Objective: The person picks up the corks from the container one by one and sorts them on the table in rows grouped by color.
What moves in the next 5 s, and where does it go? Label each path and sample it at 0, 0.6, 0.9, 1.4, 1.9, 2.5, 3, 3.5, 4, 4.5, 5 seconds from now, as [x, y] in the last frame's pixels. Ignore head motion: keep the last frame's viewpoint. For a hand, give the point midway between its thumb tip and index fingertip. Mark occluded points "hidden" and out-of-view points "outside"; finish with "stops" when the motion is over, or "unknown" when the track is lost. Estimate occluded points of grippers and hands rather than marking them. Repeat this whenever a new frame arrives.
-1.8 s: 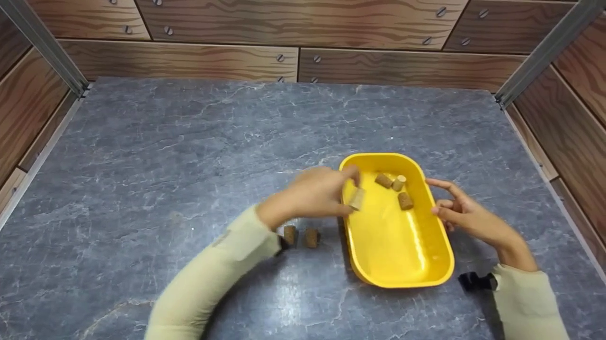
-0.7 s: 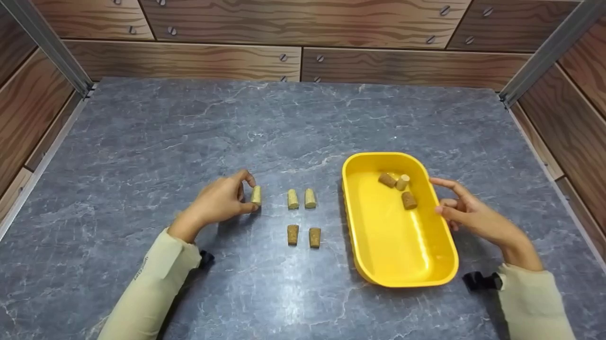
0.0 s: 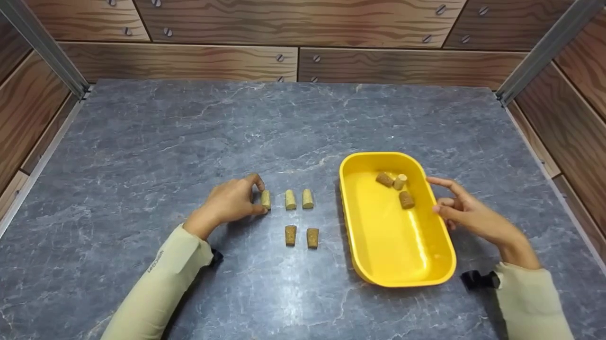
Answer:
left hand: [276, 205] [277, 207] [278, 198] [308, 176] [352, 178] [410, 163] [436, 178] [435, 187] [427, 198] [418, 210] [412, 205]

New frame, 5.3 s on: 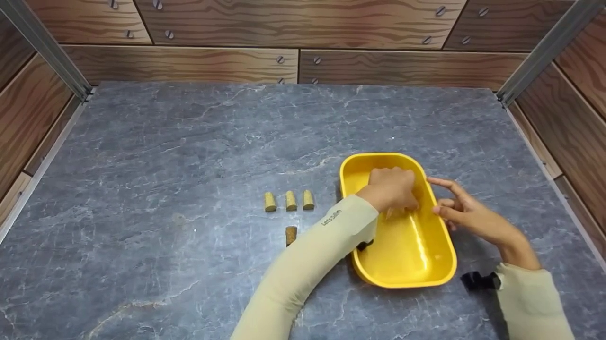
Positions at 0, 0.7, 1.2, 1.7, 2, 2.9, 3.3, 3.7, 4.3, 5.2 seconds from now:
dark brown cork: hidden [429, 177] [365, 166] [282, 166] [252, 180] [247, 218] [264, 234] [267, 236] [269, 235] [268, 241]
left hand: [417, 206] [427, 192] [379, 181] [296, 178] [264, 191] [260, 225] [275, 240] [279, 241] [280, 241] [276, 246]

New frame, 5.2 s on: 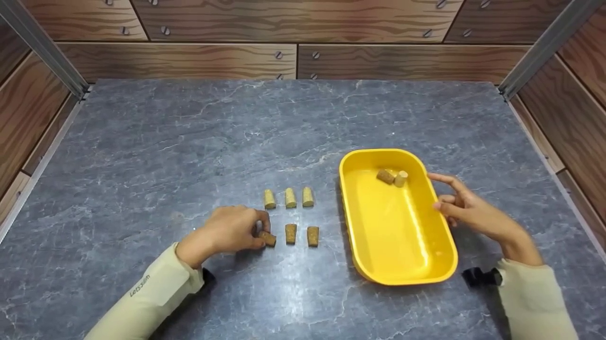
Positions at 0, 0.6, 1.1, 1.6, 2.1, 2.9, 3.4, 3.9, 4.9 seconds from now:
left hand: [276, 243] [278, 243] [274, 245] [272, 241] [288, 217] [357, 141] [400, 148] [403, 165] [423, 160]

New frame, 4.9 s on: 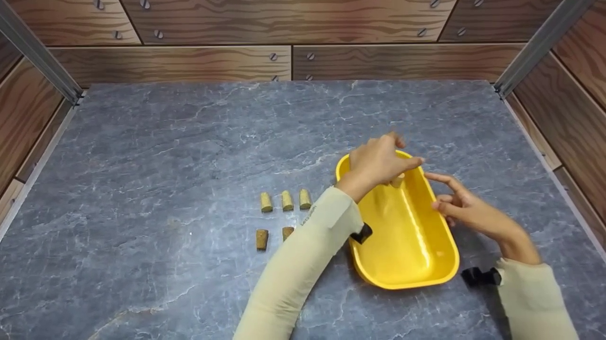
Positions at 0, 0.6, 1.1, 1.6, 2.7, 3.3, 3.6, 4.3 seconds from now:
dark brown cork: hidden hidden hidden hidden hidden hidden [402, 168] [310, 189]
left hand: [419, 160] [405, 182] [399, 184] [401, 185] [402, 186] [414, 184] [405, 182] [320, 196]

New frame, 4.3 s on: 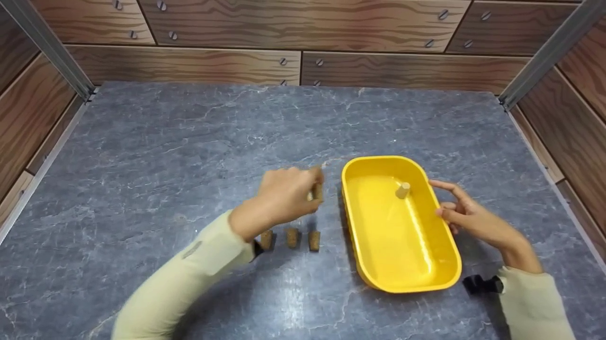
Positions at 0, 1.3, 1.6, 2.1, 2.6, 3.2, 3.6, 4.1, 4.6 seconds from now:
dark brown cork: [317, 191] [242, 235] [240, 239] stops
left hand: [326, 198] [255, 243] [253, 245] [259, 235] [299, 205] [363, 181] [393, 172] [424, 162] [440, 173]

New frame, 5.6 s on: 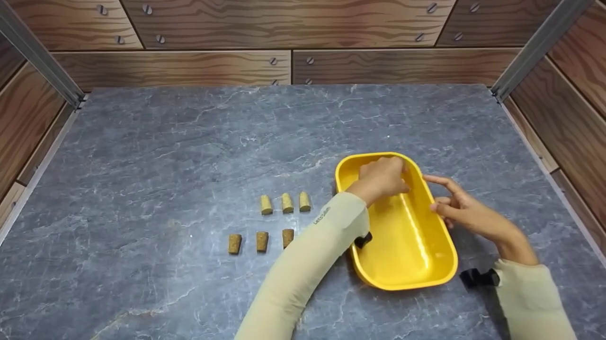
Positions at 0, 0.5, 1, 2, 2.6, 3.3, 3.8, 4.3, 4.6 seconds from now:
light tan cork: hidden [401, 184] [402, 184] [397, 196] [396, 196] [416, 178] [395, 164] [319, 168] [284, 175]
left hand: [415, 187] [405, 191] [404, 191] [401, 197] [401, 196] [417, 190] [402, 171] [330, 174] [297, 181]

